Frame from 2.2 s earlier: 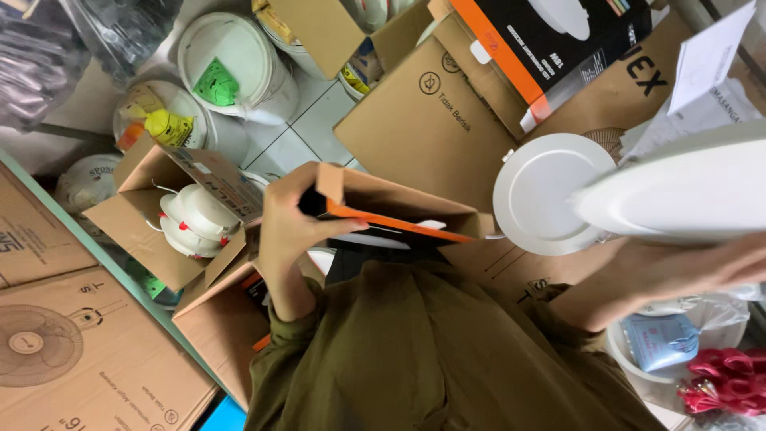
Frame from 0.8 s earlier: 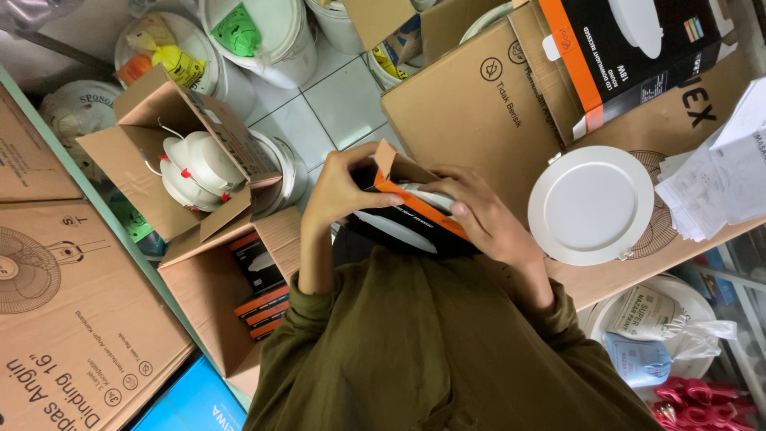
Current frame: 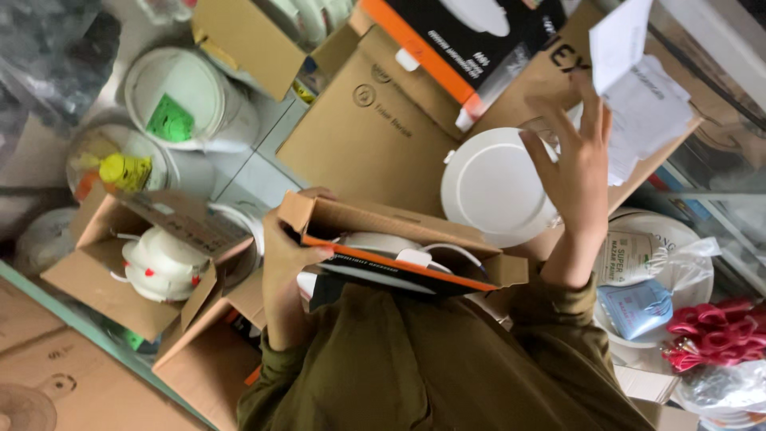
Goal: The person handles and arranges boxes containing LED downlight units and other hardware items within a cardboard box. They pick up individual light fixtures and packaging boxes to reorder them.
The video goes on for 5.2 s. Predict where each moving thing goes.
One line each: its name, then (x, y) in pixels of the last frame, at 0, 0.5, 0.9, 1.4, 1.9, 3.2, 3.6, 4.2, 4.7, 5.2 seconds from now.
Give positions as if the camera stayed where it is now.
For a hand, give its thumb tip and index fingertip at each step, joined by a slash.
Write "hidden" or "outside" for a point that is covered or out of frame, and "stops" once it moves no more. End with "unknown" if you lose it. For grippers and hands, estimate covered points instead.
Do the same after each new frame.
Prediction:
orange and black downlight box: (401, 254) (404, 249) (408, 246) (385, 237) (352, 224) (348, 235) (364, 227) (372, 209) (367, 216) (377, 195)
round white LED downlight: (383, 245) (387, 246) (390, 241) (369, 239) (359, 237) (343, 261) (364, 242) (361, 220) (357, 228) (367, 220)
folded white instruction sheet: (620, 50) (646, 46) (583, 66) (549, 115) (466, 186) (379, 241) (381, 281) (338, 250) hidden hidden
left hand: (334, 249)/(327, 199) (336, 249)/(332, 195) (340, 245)/(335, 194) (319, 259)/(306, 199) (327, 277)/(276, 225) (342, 293)/(284, 235) (344, 299)/(290, 226) (328, 273)/(284, 207) (311, 279)/(277, 215) (285, 242)/(251, 183)
right hand: (521, 136)/(533, 106) (611, 81)/(638, 29) (604, 98)/(616, 96) (594, 142)/(601, 141) (521, 184)/(546, 161) (421, 238)/(440, 207) (419, 256)/(426, 233) (400, 249)/(387, 224) (531, 188)/(533, 147) (455, 189)/(471, 125)

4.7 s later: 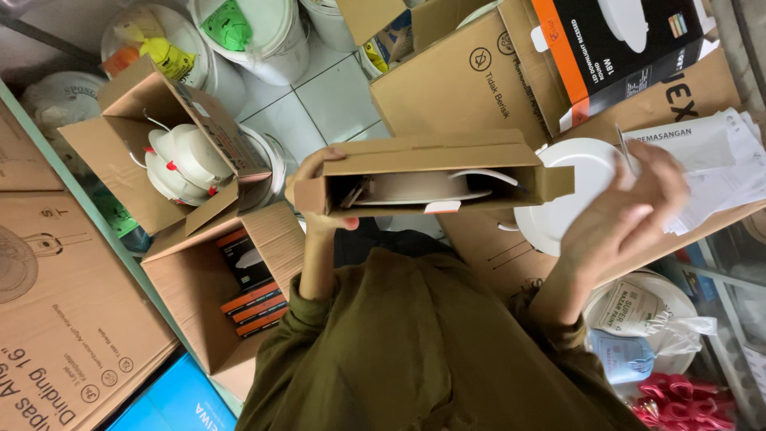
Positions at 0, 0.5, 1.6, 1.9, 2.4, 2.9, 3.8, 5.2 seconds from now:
orange and black downlight box: (431, 180) (457, 162) (451, 168) (454, 162) (446, 161) (451, 166) (467, 162) (473, 147)
round white LED downlight: (416, 189) (436, 183) hidden hidden hidden hidden hidden hidden
left hand: (359, 224)/(336, 150) (350, 178)/(323, 108) (368, 182)/(363, 172) (371, 179)/(368, 172) (359, 176)/(351, 162) (369, 178)/(361, 170) (403, 191)/(387, 184) (393, 182)/(389, 162)
right hand: (630, 203)/(645, 163) (539, 181)/(579, 121) (516, 180)/(541, 169) (502, 174)/(501, 182) (475, 207)/(476, 180) (537, 185)/(547, 156) (501, 177)/(526, 168) (470, 175)/(478, 163)

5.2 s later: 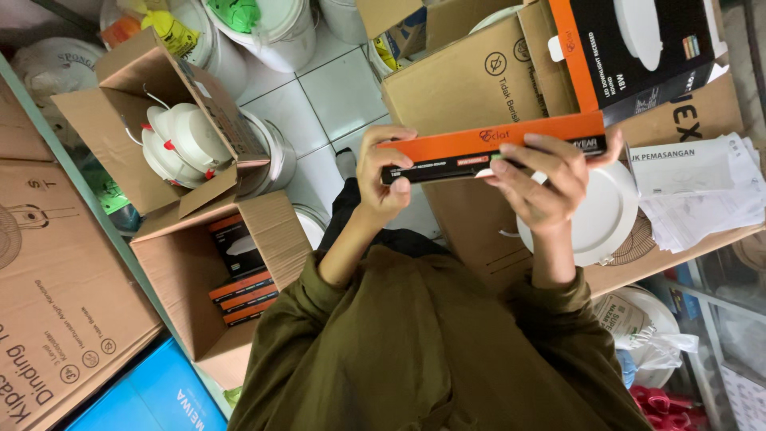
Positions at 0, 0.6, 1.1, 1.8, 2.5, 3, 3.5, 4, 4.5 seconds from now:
orange and black downlight box: (491, 150) (491, 132) (492, 127) (489, 113) (488, 116) (491, 113) (488, 127) (469, 152) (425, 168)
left hand: (407, 178)/(404, 157) (442, 166)/(420, 108) (451, 160)/(454, 109) (435, 134)/(437, 91) (437, 136)/(469, 104) (447, 146)/(465, 109) (448, 170)/(478, 131) (414, 185)/(386, 132) (381, 199)/(341, 156)
right hand: (483, 177)/(493, 165) (479, 166)/(485, 142) (473, 159)/(481, 145) (474, 154)/(475, 155) (461, 158)/(473, 137) (465, 151)/(473, 143) (464, 162)/(492, 106) (486, 175)/(515, 122) (463, 191)/(482, 132)

